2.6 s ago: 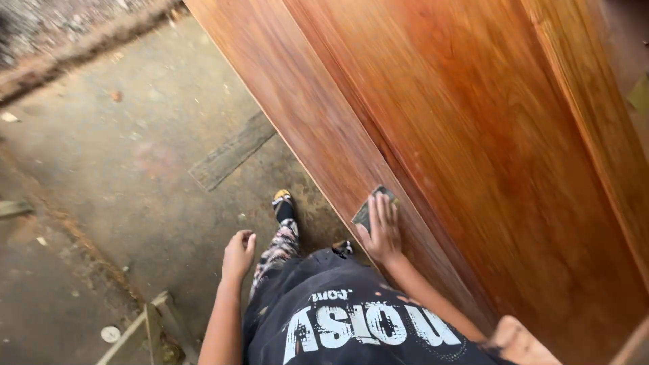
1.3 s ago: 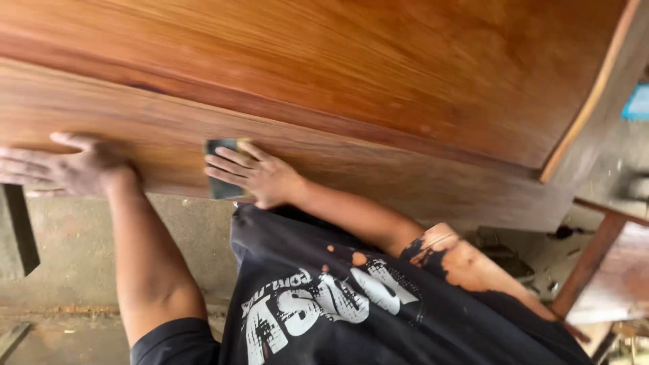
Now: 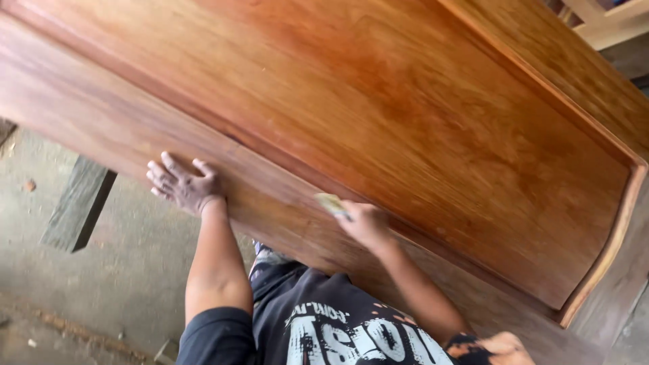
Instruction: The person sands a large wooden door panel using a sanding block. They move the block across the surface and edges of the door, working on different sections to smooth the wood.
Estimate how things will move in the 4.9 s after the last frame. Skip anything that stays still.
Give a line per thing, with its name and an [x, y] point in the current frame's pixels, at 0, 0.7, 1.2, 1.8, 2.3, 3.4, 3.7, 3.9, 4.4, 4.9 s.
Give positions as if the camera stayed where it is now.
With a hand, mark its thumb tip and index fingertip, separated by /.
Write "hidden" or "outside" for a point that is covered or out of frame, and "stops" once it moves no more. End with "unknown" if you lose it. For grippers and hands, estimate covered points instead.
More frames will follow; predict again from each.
folded grey and yellow sandpaper pad: [334, 207] [270, 156] [279, 163] [315, 182] [345, 194] [253, 144] [330, 185] [364, 206] [357, 205] [359, 202]
right hand: [340, 218]/[336, 207] [274, 163]/[278, 154] [286, 160]/[285, 158] [316, 179]/[317, 176] [341, 197]/[345, 186] [260, 140]/[261, 140] [333, 180]/[334, 180] [365, 199]/[367, 202] [357, 192]/[359, 200] [368, 195]/[366, 197]

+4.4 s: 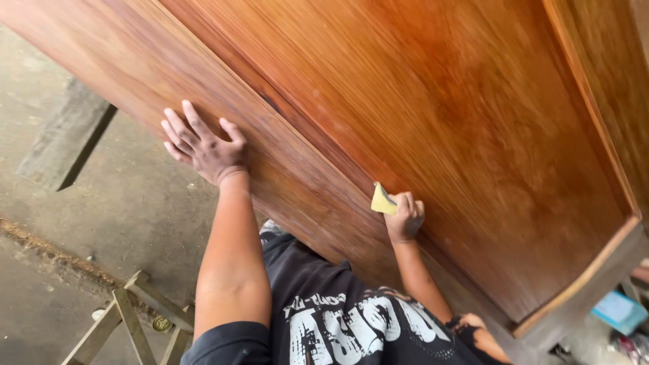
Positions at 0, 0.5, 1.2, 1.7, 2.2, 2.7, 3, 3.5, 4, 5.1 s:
folded grey and yellow sandpaper pad: [384, 201] [386, 198] [410, 221] [372, 217] [393, 186] [401, 187] [377, 180] [362, 175] [370, 181] [297, 114]
left hand: [225, 123]/[184, 104] [221, 118]/[186, 102] [257, 140]/[242, 128] [369, 202]/[370, 194] [391, 174]/[383, 183] [395, 189]/[392, 181] [379, 184]/[373, 176] [355, 181]/[337, 148] [198, 107]/[158, 109] [194, 107]/[154, 107]
right hand: [387, 188]/[388, 197] [397, 193]/[394, 194] [408, 220]/[413, 221] [371, 206]/[368, 198] [384, 209]/[400, 185] [399, 199]/[406, 183] [381, 188]/[387, 180] [357, 183]/[366, 174] [373, 182]/[374, 179] [306, 117]/[308, 118]

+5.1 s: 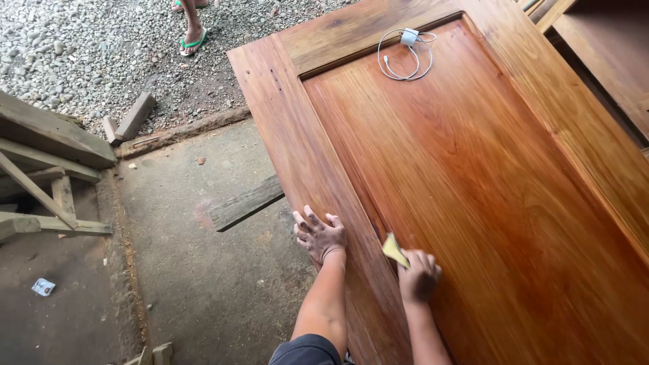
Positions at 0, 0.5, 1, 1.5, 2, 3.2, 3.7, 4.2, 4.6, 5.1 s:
folded grey and yellow sandpaper pad: [394, 250] [415, 288] [418, 303] [414, 287] [392, 240] [389, 248] outside [344, 162] [434, 319] [368, 189]
left hand: [328, 217]/[305, 208] [328, 219]/[305, 210] [330, 221]/[306, 212] [330, 219]/[307, 209] [330, 221]/[307, 211] [331, 222]/[309, 212] [348, 223]/[339, 201] [315, 188]/[302, 169] [311, 177]/[285, 160] [316, 181]/[291, 161]
right hand: [401, 255]/[403, 256] [417, 291]/[418, 289] [425, 300]/[427, 302] [421, 292]/[422, 292] [397, 249]/[403, 250] [392, 255]/[390, 247] [449, 363]/[442, 352] [349, 163]/[348, 163] [428, 310]/[431, 307] [369, 192]/[373, 193]

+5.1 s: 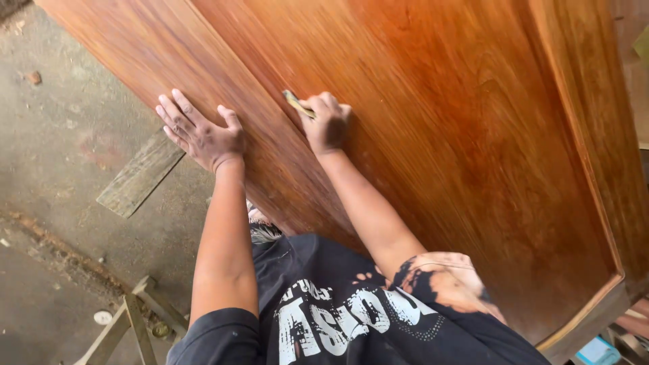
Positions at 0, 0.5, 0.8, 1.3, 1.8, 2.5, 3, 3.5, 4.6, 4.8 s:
folded grey and yellow sandpaper pad: [298, 104] [325, 138] [272, 67] [359, 177] [362, 184] [317, 155] [303, 127] [336, 168] [261, 78] [320, 149]
right hand: [300, 107]/[306, 109] [322, 134]/[326, 136] [271, 66]/[281, 69] [354, 175]/[362, 178] [358, 184]/[363, 179] [329, 161]/[316, 145] [310, 133]/[302, 124] [338, 164]/[333, 158] [267, 83]/[267, 82] [322, 151]/[316, 146]

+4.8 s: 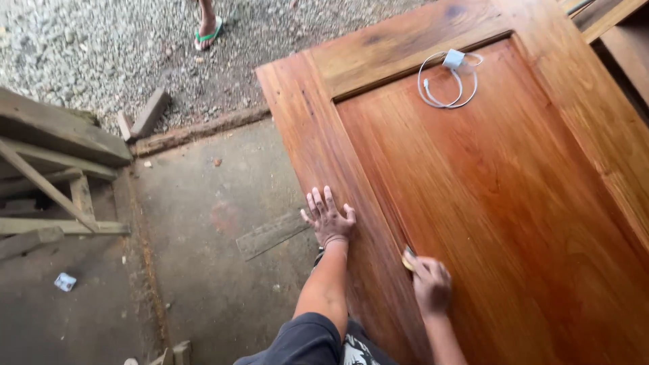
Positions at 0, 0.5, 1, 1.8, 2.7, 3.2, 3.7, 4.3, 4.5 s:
folded grey and yellow sandpaper pad: [411, 261] [405, 246] [404, 245] [397, 237] [392, 228] [357, 145] [371, 179] [346, 117] [353, 132]
left hand: [347, 209]/[327, 189] [347, 207]/[325, 186] [308, 153]/[284, 141] [310, 158]/[286, 144] stops
right hand: [412, 263]/[408, 257] [405, 242]/[403, 236] [413, 239]/[407, 238] [400, 236]/[394, 230] [395, 228]/[389, 222] [356, 148]/[356, 140] [366, 179]/[370, 177] [342, 120]/[346, 121] [346, 130]/[353, 130]

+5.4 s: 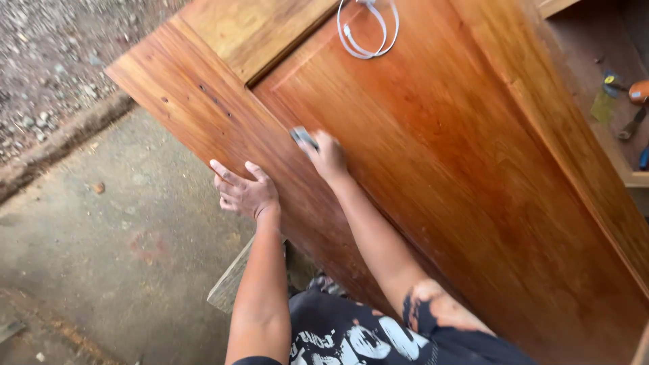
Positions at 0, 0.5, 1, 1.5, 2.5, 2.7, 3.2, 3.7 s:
folded grey and yellow sandpaper pad: [304, 139] [419, 273] [425, 257] [418, 238] [403, 242] [387, 226] [375, 212] [393, 231]
left hand: [250, 165]/[214, 164] [386, 232]/[388, 208] [321, 208]/[289, 202] stops
right hand: [301, 143]/[312, 146] [417, 273]/[417, 267] [421, 255]/[430, 251] [392, 249]/[396, 234] [395, 261]/[394, 249] [379, 239]/[380, 226] [370, 222]/[365, 208] [391, 245]/[380, 229]

